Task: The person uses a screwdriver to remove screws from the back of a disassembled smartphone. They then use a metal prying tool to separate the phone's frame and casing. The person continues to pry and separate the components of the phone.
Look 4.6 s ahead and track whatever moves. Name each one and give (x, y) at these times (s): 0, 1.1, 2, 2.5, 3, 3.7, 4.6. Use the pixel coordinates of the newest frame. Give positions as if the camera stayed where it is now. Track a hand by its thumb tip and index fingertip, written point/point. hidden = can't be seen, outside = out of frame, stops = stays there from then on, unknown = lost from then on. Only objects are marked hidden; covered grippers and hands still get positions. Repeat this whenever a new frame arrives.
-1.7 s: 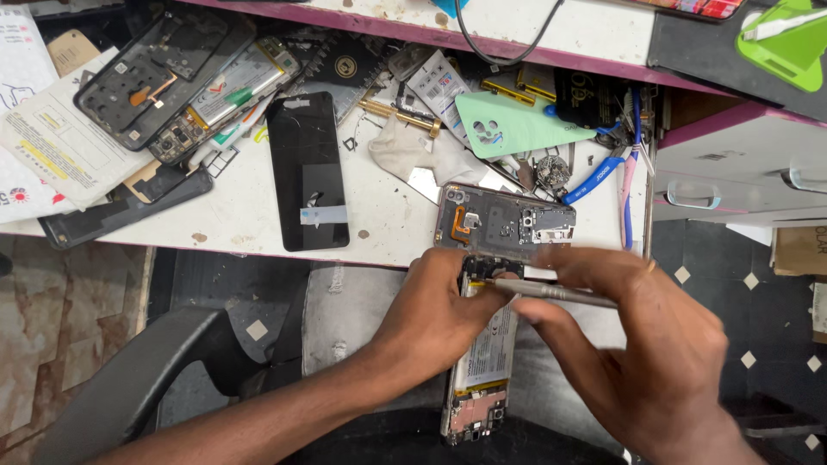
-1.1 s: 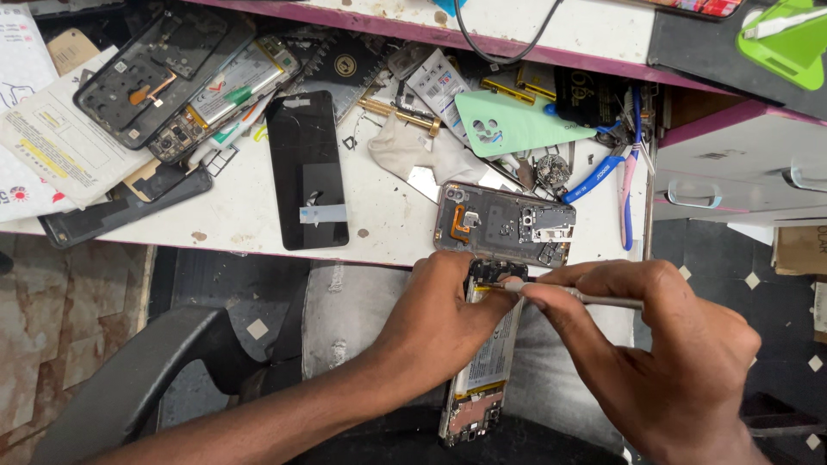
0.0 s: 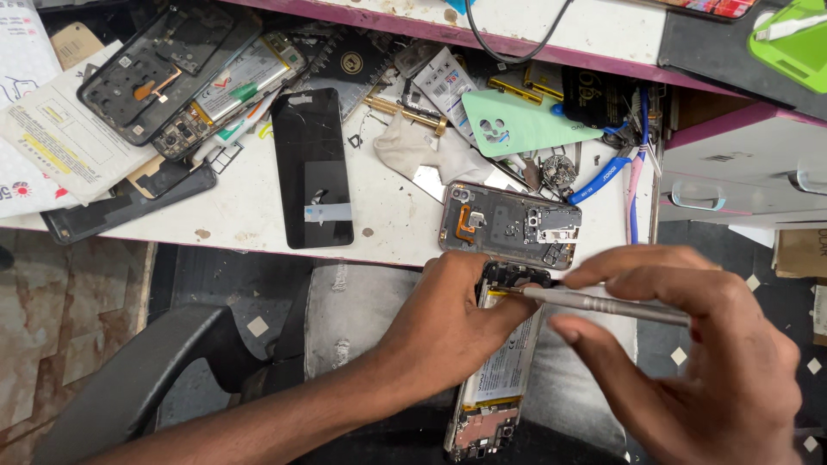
silver precision screwdriver with red cap: (610, 306) (655, 302) (645, 301) (622, 310) (617, 302) (655, 270) (602, 258)
left hand: (533, 299)/(548, 276) (542, 283)/(547, 280) (547, 286)/(550, 278) (542, 291)/(557, 276) (543, 297)/(551, 291) (546, 287)/(551, 283) (550, 292)/(555, 279)
right hand: (563, 321)/(624, 284) (615, 305)/(686, 262) (612, 303)/(682, 271) (568, 325)/(633, 291) (566, 307)/(635, 274) (636, 265)/(694, 241) (604, 250)/(633, 223)

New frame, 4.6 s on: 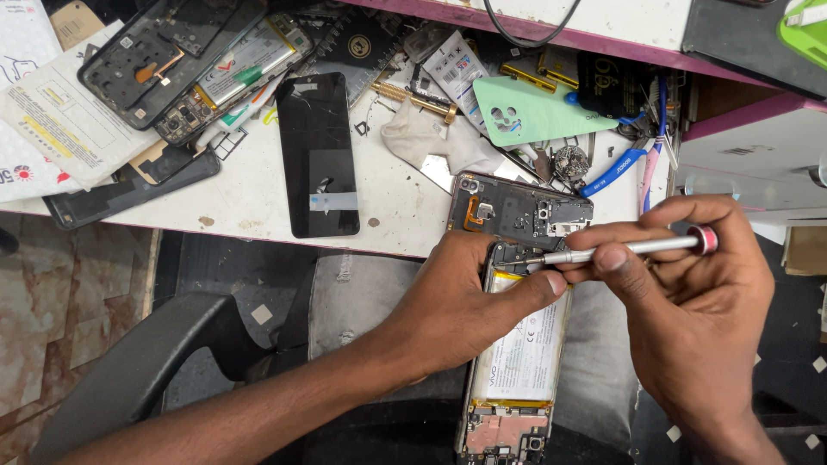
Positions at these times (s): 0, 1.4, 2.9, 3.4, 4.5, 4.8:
opened smartphone with exposed battery: (518, 351) (564, 294) (563, 297) (564, 296) (568, 307) (567, 307)
silver precision screwdriver with red cap: (614, 251) (643, 244) (638, 242) (642, 238) (678, 241) (670, 249)
left hand: (559, 286)/(563, 271) (550, 267)/(564, 248) (553, 262)/(574, 249) (548, 261)/(571, 257) (548, 269)/(570, 262) (550, 275)/(573, 262)
right hand: (616, 243)/(648, 216) (643, 239)/(679, 223) (646, 229)/(672, 221) (658, 221)/(677, 215) (697, 221)/(725, 214) (683, 228)/(712, 221)

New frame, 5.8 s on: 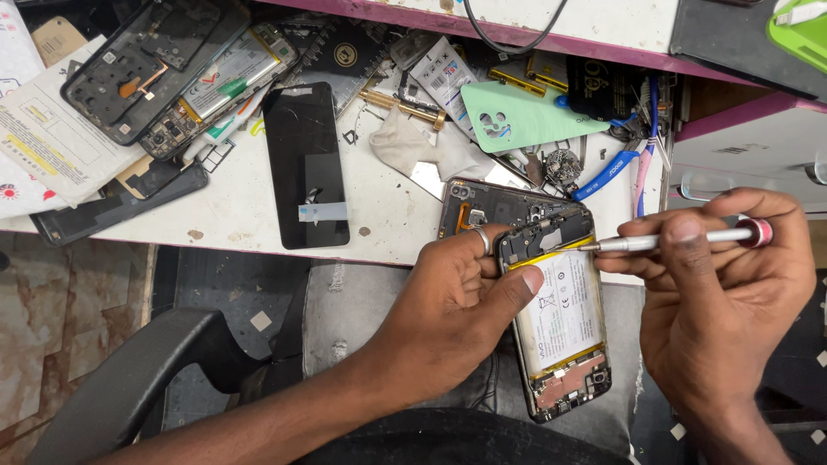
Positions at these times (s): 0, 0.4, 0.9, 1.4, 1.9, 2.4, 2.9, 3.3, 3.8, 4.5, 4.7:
opened smartphone with exposed battery: (557, 313) (556, 316) (555, 315) (557, 319) (559, 325) (557, 325) (557, 324) (557, 323) (557, 323) (565, 325) (574, 327)
silver precision screwdriver with red cap: (669, 240) (665, 241) (663, 239) (658, 246) (635, 253) (632, 253) (639, 250) (639, 251) (641, 256) (661, 262) (672, 252)
right hand: (683, 219)/(711, 210) (677, 220)/(708, 211) (675, 220)/(706, 211) (672, 228)/(704, 218) (650, 234)/(681, 225) (642, 237)/(673, 218) (649, 232)/(685, 211) (649, 235)/(685, 218) (645, 241)/(699, 221) (664, 248)/(714, 228) (680, 236)/(723, 216)

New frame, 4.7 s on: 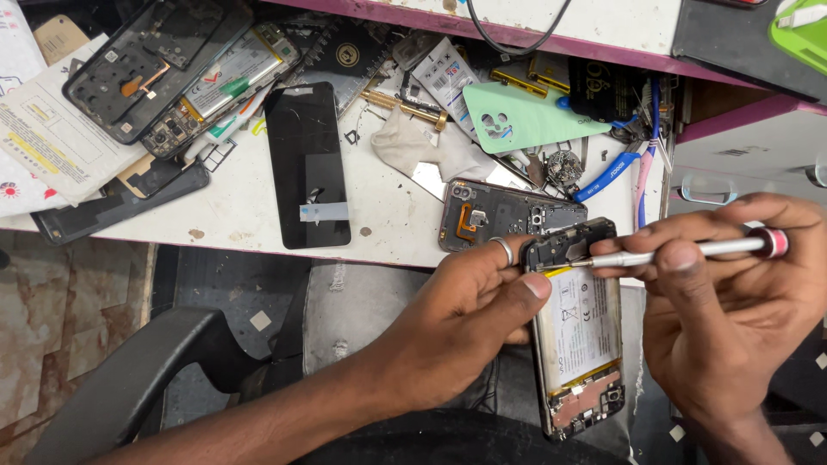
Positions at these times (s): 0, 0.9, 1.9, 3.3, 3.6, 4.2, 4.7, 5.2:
opened smartphone with exposed battery: (576, 328) (577, 330) (573, 328) (565, 328) (562, 327) (548, 319) stops
silver precision screwdriver with red cap: (675, 253) (697, 267) (712, 315) (612, 382) (611, 380) (632, 342) (630, 336) (634, 332)
left hand: (545, 279)/(564, 264) (553, 293)/(574, 267) (557, 299)/(583, 267) (553, 308)/(576, 301) (551, 304)/(576, 295) (548, 293)/(559, 308) (541, 291)/(554, 305) (539, 292)/(559, 299)
right hand: (683, 237)/(726, 218) (702, 255)/(749, 227) (682, 302)/(697, 290) (598, 413)/(572, 375) (624, 436)/(589, 386) (610, 353)/(677, 335) (598, 322)/(663, 292) (587, 326)/(578, 279)

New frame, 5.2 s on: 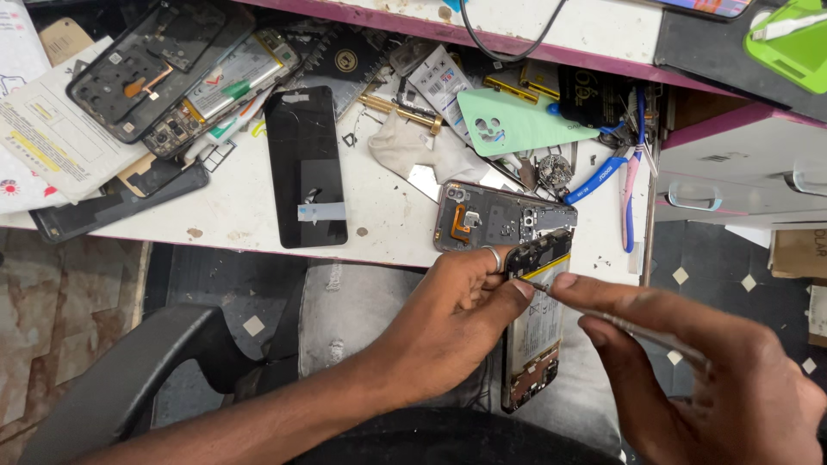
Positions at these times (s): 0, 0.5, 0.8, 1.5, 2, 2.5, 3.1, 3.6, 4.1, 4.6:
opened smartphone with exposed battery: (536, 320) (550, 324) (553, 332) (529, 327) (483, 373) (481, 364) (480, 358) (486, 328) (498, 332) (499, 333)
silver precision screwdriver with red cap: (620, 324) (746, 298) (738, 265) (728, 250) (594, 233) (568, 234) (570, 230) (611, 231) (593, 232) (589, 233)
left hand: (530, 289)/(549, 296) (528, 284)/(546, 277) (527, 288)/(537, 268) (507, 273)/(529, 270) (508, 316)/(499, 336) (502, 309)/(502, 320) (501, 302)/(503, 312) (485, 268)/(489, 263) (494, 270)/(502, 265) (494, 270)/(501, 266)
right hand: (575, 320)/(567, 275) (752, 298)/(719, 291) (746, 280)/(724, 277) (714, 237)/(767, 225) (564, 235)/(585, 218) (547, 237)/(566, 218) (549, 234)/(570, 215) (604, 226)/(637, 205) (597, 224)/(615, 199) (591, 228)/(610, 203)

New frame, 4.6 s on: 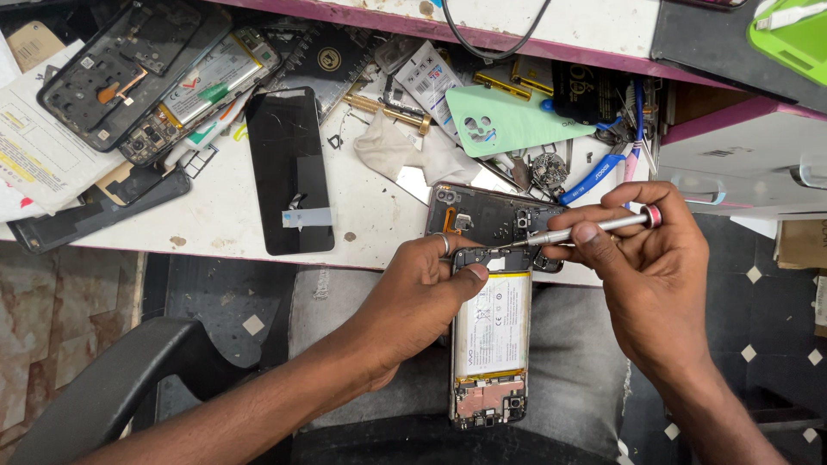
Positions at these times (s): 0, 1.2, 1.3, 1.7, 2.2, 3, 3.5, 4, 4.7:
opened smartphone with exposed battery: (492, 336) (489, 337) (489, 338) (485, 336) (483, 340) (485, 350) (479, 367) (477, 361) (471, 355)
silver precision screwdriver with red cap: (584, 231) (604, 265) (603, 267) (597, 283) (591, 294) (591, 288) (579, 305) (582, 289) (568, 232)
left hand: (486, 271)/(495, 266) (493, 270)/(500, 274) (493, 268)/(500, 271) (495, 269)/(503, 270) (501, 282)/(507, 275) (504, 287)/(512, 282) (502, 295)/(502, 284) (495, 298)/(493, 292) (489, 286)/(485, 295)
right hand: (587, 226)/(606, 200) (592, 259)/(638, 235) (588, 261)/(636, 237) (575, 285)/(628, 254) (552, 301)/(616, 271) (542, 290)/(600, 266) (548, 303)/(596, 281) (552, 296)/(593, 280) (548, 239)/(571, 229)

